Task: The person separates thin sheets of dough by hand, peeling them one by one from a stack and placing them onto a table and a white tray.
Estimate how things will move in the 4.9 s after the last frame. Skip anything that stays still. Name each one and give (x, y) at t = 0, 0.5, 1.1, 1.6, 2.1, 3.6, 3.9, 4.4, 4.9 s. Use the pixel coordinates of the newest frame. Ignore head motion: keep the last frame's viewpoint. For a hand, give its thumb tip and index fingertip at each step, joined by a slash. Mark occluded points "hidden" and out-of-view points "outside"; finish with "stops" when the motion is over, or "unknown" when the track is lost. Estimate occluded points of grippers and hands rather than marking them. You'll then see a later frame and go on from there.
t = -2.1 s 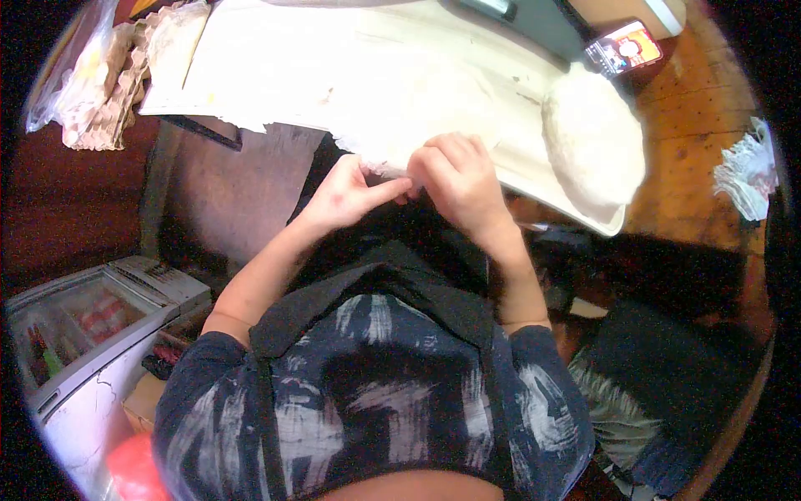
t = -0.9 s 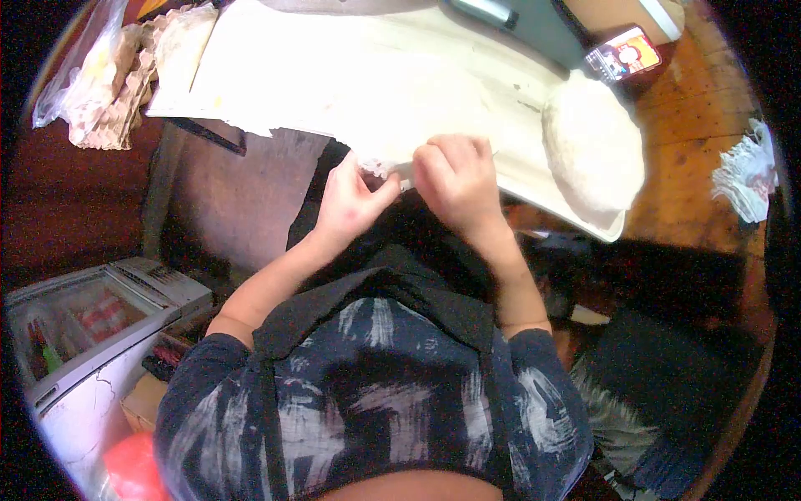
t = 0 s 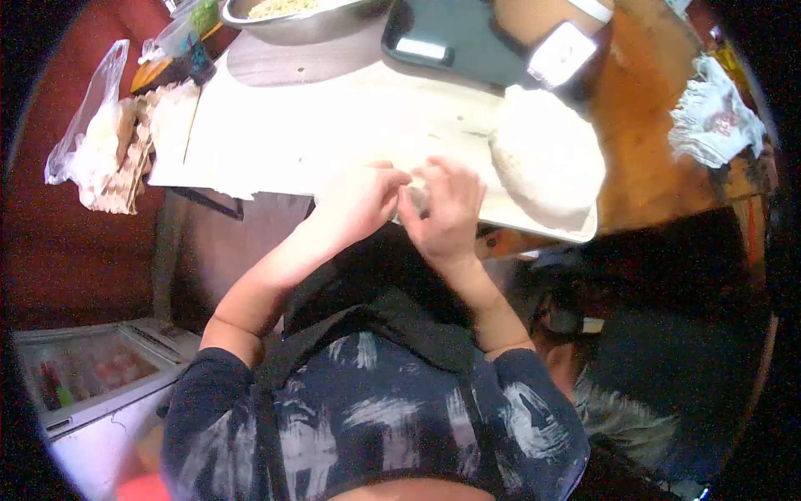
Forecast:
thin stack of round dough sheets: (394, 163) (429, 78) (347, 137) (350, 142) (358, 142) (354, 149) (353, 152) (349, 155) (347, 157)
left hand: (393, 191)/(405, 175) (364, 94)/(352, 64) (320, 144)/(316, 105) (328, 149)/(333, 121) (323, 139)/(325, 105) (325, 143)/(327, 109) (325, 129)/(326, 101) (324, 138)/(328, 111) (314, 138)/(316, 111)
right hand: (405, 186)/(421, 165) (371, 84)/(389, 78) (357, 130)/(362, 118) (336, 135)/(343, 121) (354, 141)/(354, 128) (345, 128)/(349, 123) (357, 120)/(360, 120) (346, 125)/(351, 115) (370, 116)/(368, 103)

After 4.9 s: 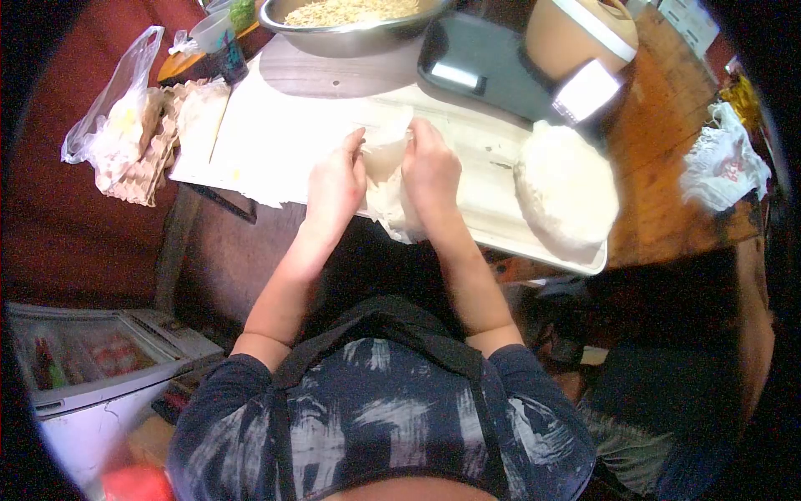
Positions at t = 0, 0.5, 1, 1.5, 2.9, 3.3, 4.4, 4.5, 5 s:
thin stack of round dough sheets: (388, 175) (393, 178) (388, 185) (390, 184) (381, 191) (374, 195) (381, 171) (380, 170) (381, 163)
single translucent dough sheet: hidden hidden hidden hidden (397, 181) (380, 158) (492, 178) (498, 182) (566, 194)
left hand: (358, 153)/(361, 126) (357, 161)/(367, 133) (358, 156)/(362, 120) (335, 154)/(344, 124) (342, 146)/(349, 127) (329, 124)/(331, 133) (337, 121)/(331, 131) (334, 123)/(326, 130) (333, 127)/(320, 126)
right hand: (413, 138)/(412, 125) (417, 142)/(420, 136) (385, 152)/(383, 133) (434, 137)/(435, 123) (407, 134)/(414, 137) (416, 129)/(423, 136) (576, 161)/(570, 181) (577, 163)/(570, 180) (596, 143)/(588, 150)

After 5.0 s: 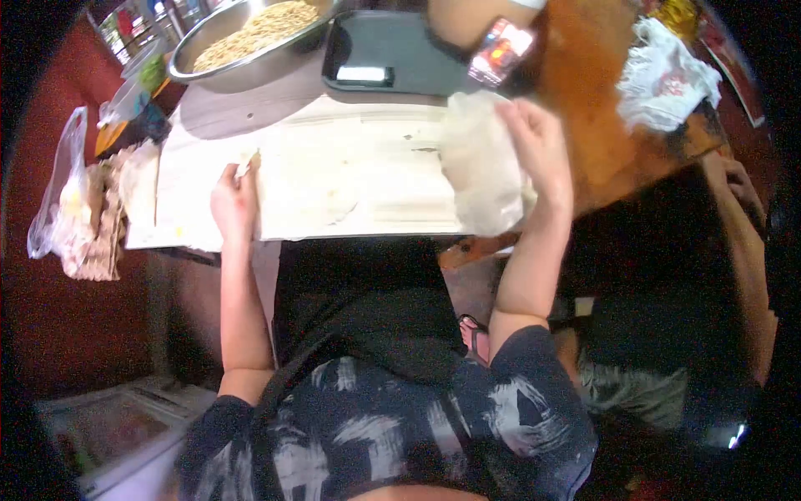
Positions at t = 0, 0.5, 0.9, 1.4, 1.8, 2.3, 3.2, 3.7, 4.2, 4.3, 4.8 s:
thin stack of round dough sheets: (313, 182) (313, 182) (313, 182) (313, 182) (313, 182) (313, 182) (342, 208) (332, 212) (330, 239) (329, 239) (363, 168)
single translucent dough sheet: (482, 163) (497, 149) (494, 148) (499, 140) (494, 147) (454, 163) stops
left hand: (249, 162)/(240, 164) (249, 169)/(242, 166) (248, 165)/(242, 166) (251, 164)/(245, 170) (247, 166)/(244, 170) (238, 175)/(242, 181) (336, 250)/(347, 252) (300, 255)/(303, 259) (314, 277)/(328, 274) (306, 272)/(316, 260) (258, 141)/(288, 130)
right hand: (509, 99)/(504, 109) (534, 127)/(538, 115) (535, 119)/(541, 110) (527, 79)/(532, 80) (538, 111)/(544, 108) (518, 115)/(522, 97) (382, 226)/(377, 221) (398, 216)/(386, 210) (385, 253)/(346, 230) (383, 241)/(352, 224) (398, 189)/(384, 177)

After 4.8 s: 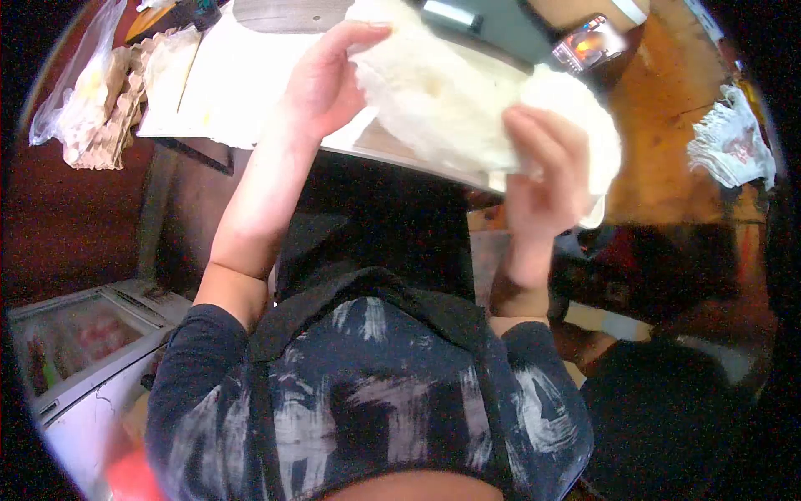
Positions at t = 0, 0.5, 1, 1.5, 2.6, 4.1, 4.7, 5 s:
thin stack of round dough sheets: (438, 100) (411, 123) (413, 119) (416, 116) (406, 120) (403, 126) (397, 123) (393, 125)
left hand: (356, 26)/(396, 27) (361, 118)/(364, 123) (377, 165)/(384, 172) (388, 173)/(394, 175) (380, 183)/(384, 182) (345, 99)/(334, 62) (389, 197)/(392, 199) (401, 186)/(407, 182)
right hand: (509, 127)/(511, 109) (451, 160)/(453, 147) (409, 175)/(410, 164) (395, 165)/(404, 162) (415, 183)/(416, 170) (459, 154)/(456, 143) (437, 172)/(437, 163) (428, 183)/(426, 173)

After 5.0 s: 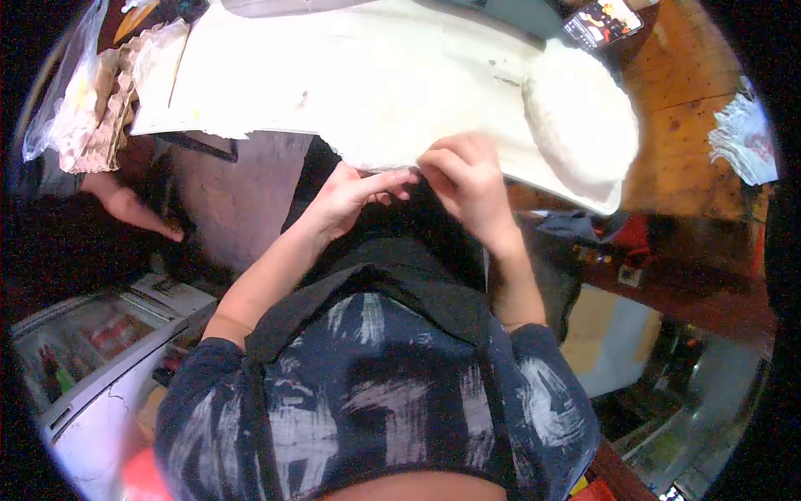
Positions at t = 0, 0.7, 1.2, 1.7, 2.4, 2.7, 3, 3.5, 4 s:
left hand: (403, 172)/(410, 166) (394, 170)/(397, 161) (391, 168)/(389, 166) (396, 165)/(397, 163) (399, 162)/(402, 162) (397, 162)/(398, 163) (396, 166)/(397, 163) (399, 166)/(400, 164) (386, 168)/(390, 163)
right hand: (432, 167)/(430, 157) (407, 166)/(406, 159) (404, 161)/(402, 151) (407, 163)/(412, 152) (410, 154)/(417, 142) (410, 164)/(417, 156) (409, 161)/(414, 153) (428, 142)/(419, 136) (488, 119)/(483, 112)

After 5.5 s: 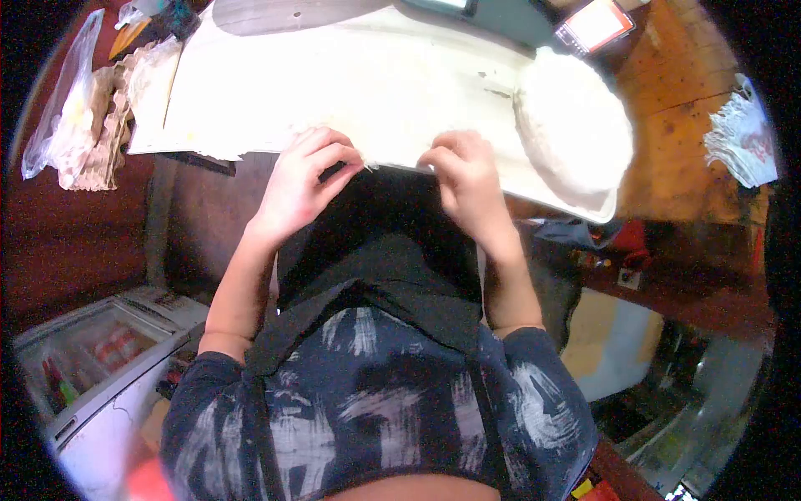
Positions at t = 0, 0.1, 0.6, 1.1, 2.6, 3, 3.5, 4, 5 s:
thin stack of round dough sheets: (382, 106) (380, 109) (371, 117) (365, 115) (359, 106) (360, 108) (356, 106) (371, 107) (341, 114)
left hand: (353, 166)/(351, 156) (348, 170)/(346, 161) (334, 196)/(333, 189) (380, 195)/(385, 182) (375, 177)/(379, 172) (374, 181)/(375, 177) (364, 169)/(368, 174) (363, 169)/(366, 174) (330, 157)/(300, 140)
right hand: (443, 165)/(430, 156) (451, 160)/(437, 150) (418, 175)/(410, 151) (414, 170)/(397, 149) (382, 151)/(382, 144) (383, 129)/(386, 124) (375, 174)/(380, 157) (380, 167)/(383, 159) (359, 168)/(361, 155)

